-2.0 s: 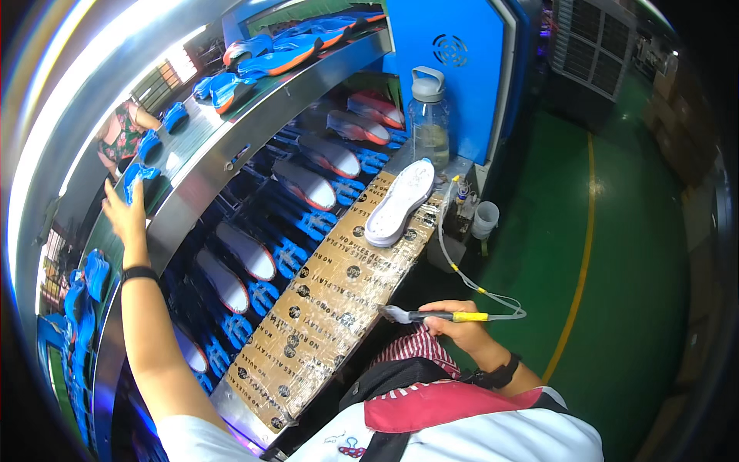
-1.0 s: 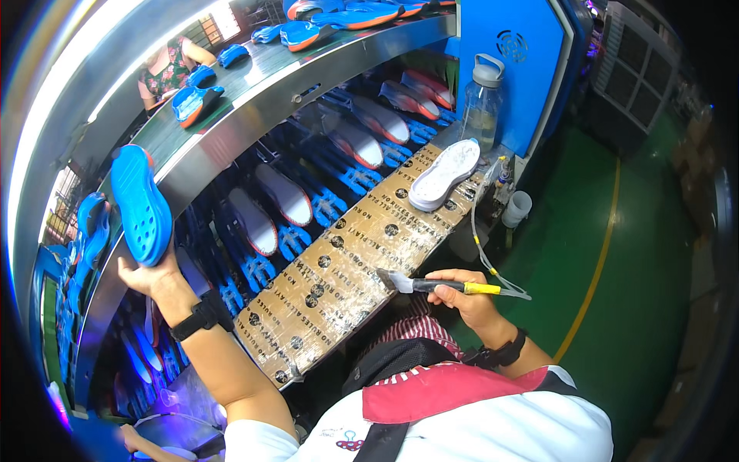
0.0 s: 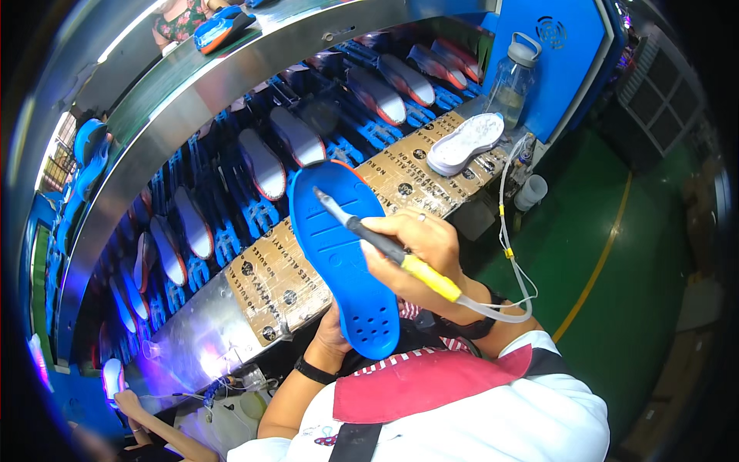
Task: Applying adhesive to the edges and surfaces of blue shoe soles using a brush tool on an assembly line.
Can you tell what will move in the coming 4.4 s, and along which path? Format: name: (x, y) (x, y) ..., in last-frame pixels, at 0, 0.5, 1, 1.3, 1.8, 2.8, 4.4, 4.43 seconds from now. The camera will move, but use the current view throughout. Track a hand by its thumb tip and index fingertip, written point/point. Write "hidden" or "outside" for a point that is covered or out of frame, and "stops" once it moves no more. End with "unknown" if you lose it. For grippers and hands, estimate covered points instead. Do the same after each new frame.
glue brush with black and yellow handle: (387, 246) (340, 314) (343, 331) (331, 342) (334, 336) (344, 336) (348, 283) (345, 282)
blue shoe sole with orange trim: (344, 256) (306, 260) (262, 256) (245, 259) (237, 245) (330, 291) (307, 323) (307, 325)
left hand: (332, 298)/(369, 273) (301, 310)/(334, 280) (258, 294)/(309, 262) (246, 288)/(291, 253) (226, 287)/(283, 256) (299, 290)/(312, 302) (266, 333)/(311, 318) (268, 334)/(314, 320)
right hand: (366, 253)/(367, 235) (334, 311)/(322, 297) (330, 329)/(317, 312) (325, 355)/(306, 332) (329, 349)/(315, 328) (346, 347)/(330, 338) (343, 294)/(335, 277) (341, 293)/(334, 276)

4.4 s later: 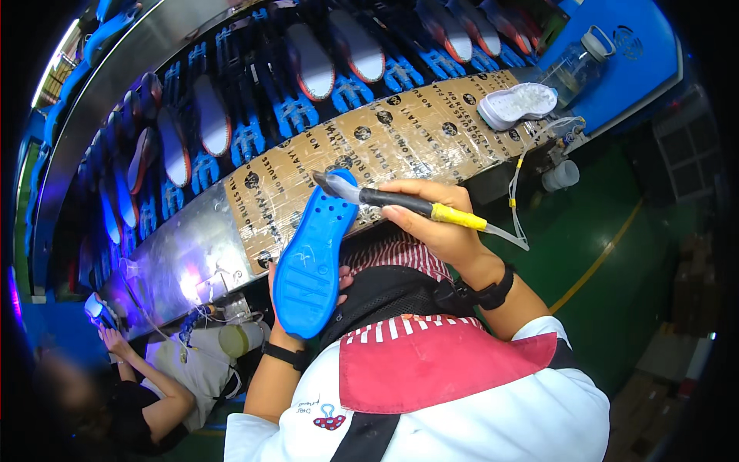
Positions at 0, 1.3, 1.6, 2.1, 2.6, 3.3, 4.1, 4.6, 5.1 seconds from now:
glue brush with black and yellow handle: (396, 201) (309, 241) (290, 294) (310, 258) (285, 273) (316, 297) (323, 306) (336, 307) (337, 321)
blue shoe sole with orange trim: (314, 254) (265, 166) (254, 165) (242, 172) (275, 164) (235, 171) (200, 173) (217, 177) (272, 180)
left hand: (264, 259)/(323, 250) (236, 207)/(279, 154) (221, 230)/(278, 157) (210, 243)/(263, 163) (238, 233)/(283, 171) (200, 236)/(257, 159) (169, 253)/(218, 159) (169, 239)/(247, 161) (186, 212)/(276, 168)
right hand: (389, 213)/(382, 191) (281, 243)/(276, 216) (278, 302)/(262, 280) (291, 273)/(280, 237) (292, 267)/(280, 241) (302, 308)/(288, 286) (313, 329)/(292, 300) (328, 330)/(306, 302) (332, 333)/(317, 311)

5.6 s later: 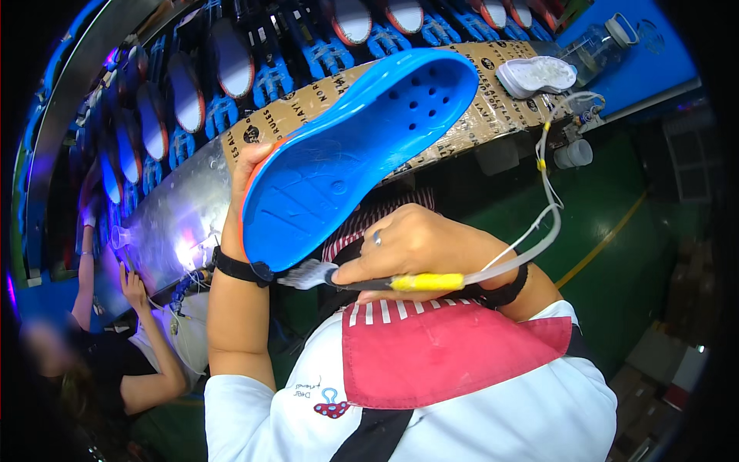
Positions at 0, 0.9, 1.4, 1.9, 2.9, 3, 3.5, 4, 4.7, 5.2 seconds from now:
glue brush with black and yellow handle: (369, 282) (374, 264) (382, 239) (384, 246) (416, 161) (437, 143) (459, 158) (516, 164) (539, 177) (530, 168)
blue shoe sole with orange trim: (352, 156) (324, 196) (301, 190) (291, 187) (318, 184) (327, 184) (316, 157) hidden hidden hidden
left hand: (269, 143)/(318, 138) (264, 157)/(306, 161) (245, 165)/(277, 163) (231, 164)/(265, 166) (253, 189)/(308, 178) (263, 183)/(318, 175) (260, 188)/(323, 163) unknown
right hand: (362, 296)/(346, 280) (375, 271)/(356, 261) (385, 248)/(368, 235) (383, 251)/(372, 241) (403, 163)/(393, 152) (417, 146)/(413, 131) (448, 164)/(445, 143) (510, 164)/(505, 149) (536, 177)/(532, 163) (530, 169)/(527, 159)

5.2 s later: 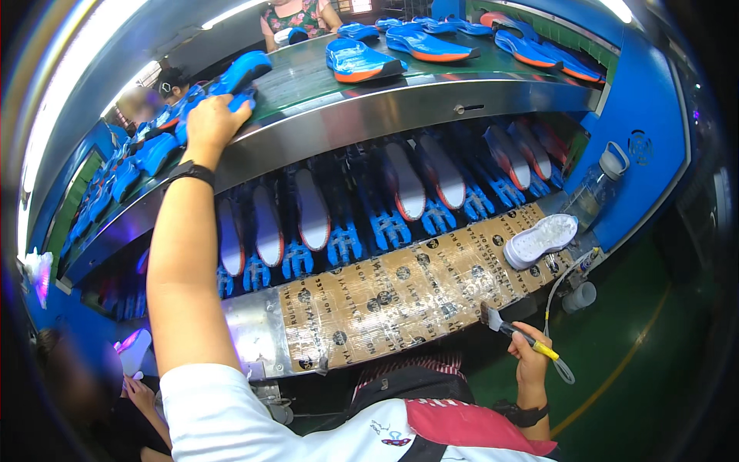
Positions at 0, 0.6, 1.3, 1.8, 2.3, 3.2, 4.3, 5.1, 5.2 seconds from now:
glue brush with black and yellow handle: (516, 333) (500, 330) (490, 328) (483, 329) (480, 329) (451, 344) (362, 401) (361, 392) (359, 401)
blue shoe sole with orange trim: (225, 110) (165, 128) (166, 126) (157, 123) (253, 215) (335, 329) (330, 324) (281, 315) (277, 310)
left hand: (249, 104)/(228, 105) (170, 148)/(154, 146) (160, 127)/(152, 108) (143, 118)/(153, 125) (258, 304)/(229, 270) (316, 349)/(359, 339) (323, 355)/(358, 335) (285, 333)/(315, 310) (280, 333)/(310, 307)
right hand: (515, 335)/(515, 325) (494, 332)/(494, 320) (484, 331)/(485, 320) (476, 332)/(476, 320) (474, 332)/(472, 320) (447, 351)/(441, 336) (355, 399)/(347, 388) (351, 408)/(342, 388) (350, 416)/(340, 396)

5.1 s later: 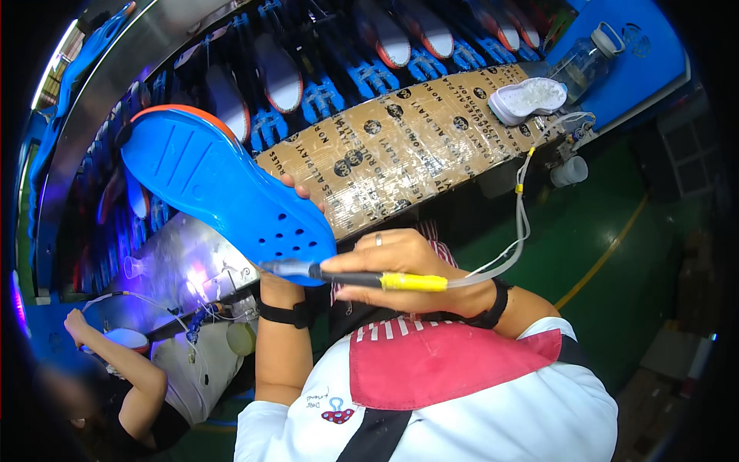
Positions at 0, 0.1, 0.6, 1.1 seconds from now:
glue brush with black and yellow handle: (352, 277) (352, 291) (366, 290) (359, 291)
blue shoe sole with orange trim: (231, 194) (225, 188) (281, 163) (358, 211)
left hand: (240, 217)/(273, 176) (234, 219)/(267, 174) (239, 209)/(289, 189) (322, 204)/(342, 210)
right hand: (343, 302)/(325, 275) (343, 314)/(324, 288) (358, 310)/(340, 287) (363, 307)/(349, 293)

